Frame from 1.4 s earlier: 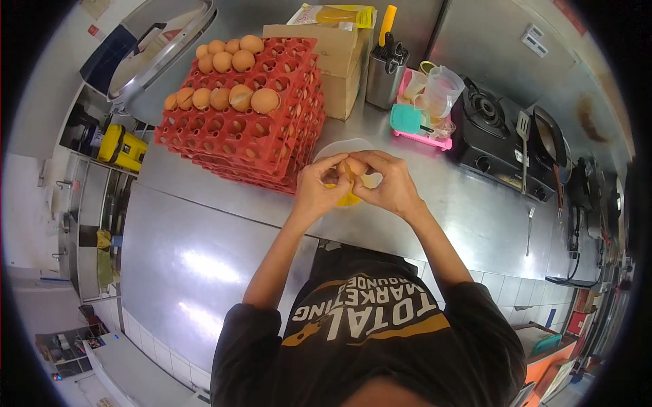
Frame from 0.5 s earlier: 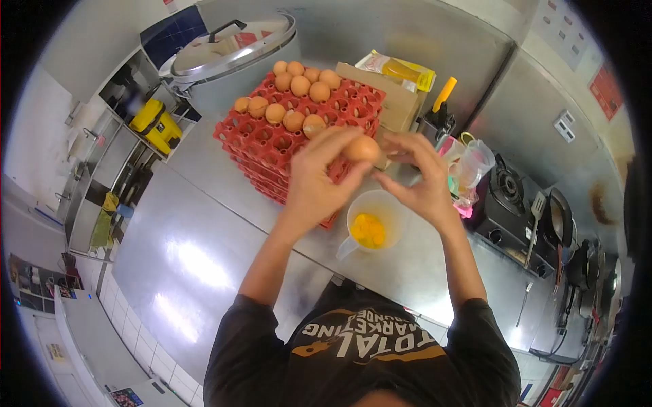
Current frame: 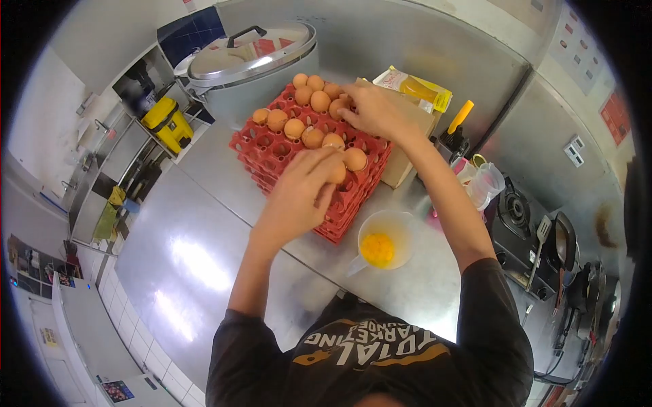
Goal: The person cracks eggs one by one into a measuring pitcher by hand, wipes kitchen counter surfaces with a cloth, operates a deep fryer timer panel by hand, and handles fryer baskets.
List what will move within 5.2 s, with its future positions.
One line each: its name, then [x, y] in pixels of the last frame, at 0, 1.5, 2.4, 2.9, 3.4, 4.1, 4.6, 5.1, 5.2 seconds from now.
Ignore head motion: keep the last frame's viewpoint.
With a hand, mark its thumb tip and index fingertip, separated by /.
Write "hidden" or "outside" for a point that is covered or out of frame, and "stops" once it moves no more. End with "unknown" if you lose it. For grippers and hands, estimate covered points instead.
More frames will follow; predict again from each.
brown egg: [339, 108] [409, 261] [400, 235] [402, 235] [395, 207] [319, 166] stops
brown egg: [347, 99] [347, 99] [347, 99] [347, 99] [347, 99] [347, 95] [413, 218] [411, 258] [412, 251]
left hand: [331, 185]/[343, 153] [381, 274]/[390, 261] [393, 241]/[400, 225] [388, 241]/[398, 225] [381, 218]/[390, 190] [314, 175]/[324, 137] [375, 259]/[383, 246] [383, 269]/[391, 255] [392, 262]/[399, 243]
right hand: [341, 108]/[343, 95] [407, 267]/[418, 249] [403, 247]/[411, 227] [411, 249]/[414, 227] [390, 223]/[404, 198] [342, 104]/[353, 86] [408, 225]/[415, 203] [405, 266]/[417, 246] [408, 257]/[415, 239]

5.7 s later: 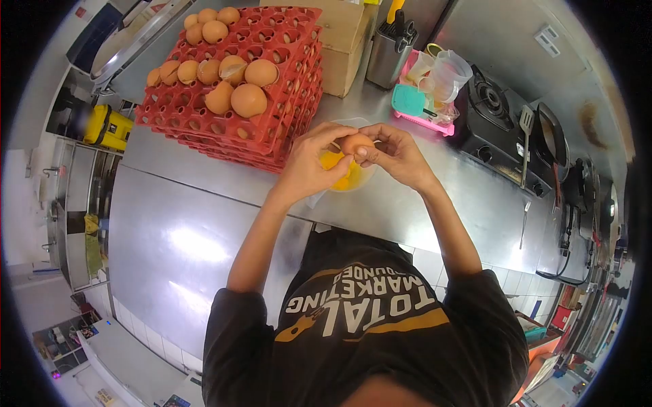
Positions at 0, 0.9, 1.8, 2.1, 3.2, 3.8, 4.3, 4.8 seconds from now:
brown egg: [357, 146] [279, 94] [193, 95] stops
brown egg: [228, 15] [228, 15] [227, 14] [261, 1] [374, 175] [355, 148] stops
left hand: [347, 157]/[356, 130] [278, 114]/[253, 65] [174, 113]/[165, 87] [214, 166]/[206, 146] [346, 197]/[349, 181] [352, 157]/[354, 135] [346, 159]/[352, 136] [344, 161]/[351, 134]
right hand: [360, 151]/[355, 138] [295, 77]/[294, 52] [234, 17]/[227, 7] outside [367, 181]/[377, 158] [358, 161]/[359, 138] [359, 164]/[359, 136] [366, 165]/[361, 135]

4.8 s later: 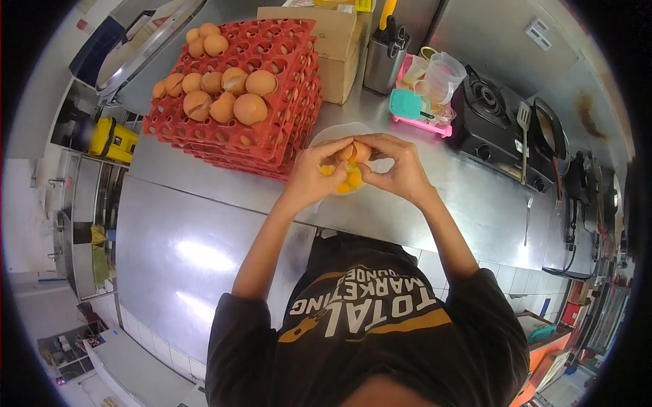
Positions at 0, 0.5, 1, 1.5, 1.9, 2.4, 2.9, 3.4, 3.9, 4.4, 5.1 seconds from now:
brown egg: [354, 153] [356, 130] [171, 84] [179, 107] stops
brown egg: [215, 45] [215, 45] [215, 45] [233, 26] [380, 149] [374, 178] [360, 153] [355, 147] [350, 150] [348, 152] [350, 147]
left hand: [343, 164]/[349, 138] [341, 147]/[344, 113] [170, 102]/[159, 69] [166, 127]/[158, 94] [336, 185]/[341, 172] [345, 190]/[349, 179] [354, 165]/[357, 142] [348, 153]/[351, 139] [346, 153]/[349, 145] [345, 159]/[348, 147] [343, 159]/[345, 132]
right hand: [363, 167]/[358, 139] [358, 147]/[361, 115] [222, 49]/[220, 22] [225, 38]/[226, 18] [372, 161]/[378, 133] [370, 188]/[375, 165] [363, 152]/[357, 144] [356, 160]/[358, 137] [351, 161]/[352, 140] [350, 165]/[349, 144] [361, 165]/[358, 136]

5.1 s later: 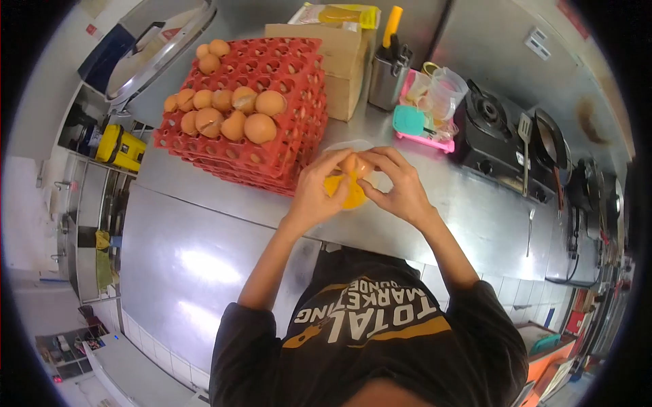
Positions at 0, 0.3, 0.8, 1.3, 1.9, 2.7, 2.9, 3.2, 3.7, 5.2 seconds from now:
brown egg: [354, 165] [329, 137] [173, 120] stops
brown egg: [219, 48] [219, 48] [218, 47] [236, 28] [389, 185] [359, 171] [358, 169] [356, 168] [353, 166] [161, 120]
left hand: [348, 177]/[350, 151] [328, 156]/[314, 118] [163, 130]/[155, 99] [165, 148]/[154, 123] [355, 213]/[357, 202] [354, 180]/[355, 159] [351, 177]/[353, 159] [350, 178]/[353, 158] [344, 176]/[346, 152] [155, 125]/[142, 108]
right hand: [365, 182]/[363, 156] [333, 158]/[330, 119] [217, 48]/[215, 36] [226, 21]/[229, 15] [381, 194]/[388, 170] [360, 183]/[364, 160] [358, 183]/[361, 159] [355, 181]/[357, 159] [365, 182]/[361, 159] [218, 48]/[220, 39]

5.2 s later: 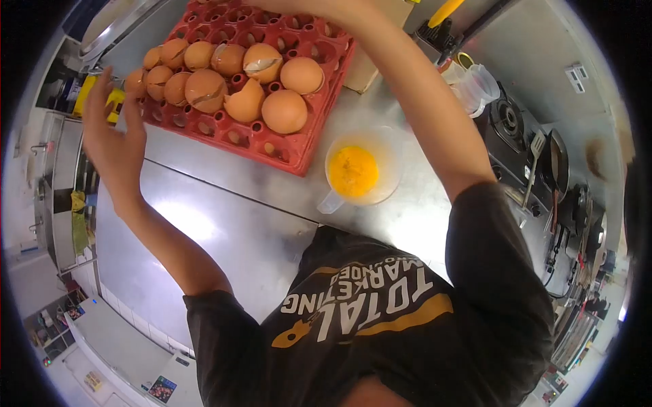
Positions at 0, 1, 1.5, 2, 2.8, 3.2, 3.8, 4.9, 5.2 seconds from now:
brown egg: hidden [400, 192] [393, 161] [394, 160] [406, 130] [228, 6] [403, 209] [172, 25] [174, 29]
brown egg: outside outside outside outside outside outside outside outside [372, 24]
left hand: [126, 94]/[108, 72] [368, 202]/[371, 187] [384, 171]/[387, 149] [389, 171]/[390, 150] [397, 163]/[408, 107] [228, 18]/outside [354, 202]/[336, 181] [175, 26]/[168, 20] [160, 12]/outside
right hand: outside [394, 203]/[408, 182] [395, 178]/[400, 152] [398, 179]/[406, 149] [401, 152]/[416, 111] [243, 21]/outside [368, 186]/[468, 135] outside [379, 25]/[357, 6]

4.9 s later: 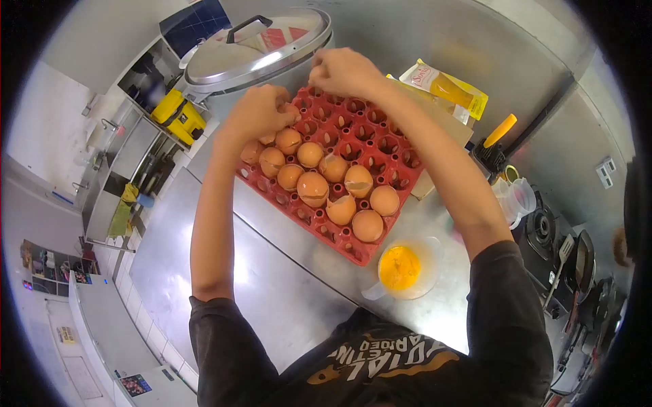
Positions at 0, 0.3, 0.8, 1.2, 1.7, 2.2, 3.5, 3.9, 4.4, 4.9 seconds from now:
brown egg: [318, 75] [440, 173] [440, 291] [435, 295] [436, 292] [433, 291] [433, 293] [434, 293] [434, 291] [438, 299]
left hand: [291, 114]/[284, 103] [293, 112]/[287, 93] [409, 298]/[413, 289] [405, 300]/[407, 292] [371, 258]/[363, 228] [320, 236]/[293, 199] [301, 232]/[268, 184] [263, 203]/[235, 162] [357, 322]/[355, 284] [402, 311]/[410, 295]
right hand: [317, 78]/[321, 68] [444, 179]/[433, 154] [431, 297]/[446, 284] [426, 300]/[440, 288] [428, 298]/[442, 285] [426, 297]/[439, 283] [426, 300]/[439, 285] [426, 298]/[440, 284] [428, 295]/[441, 280] [427, 304]/[443, 291]

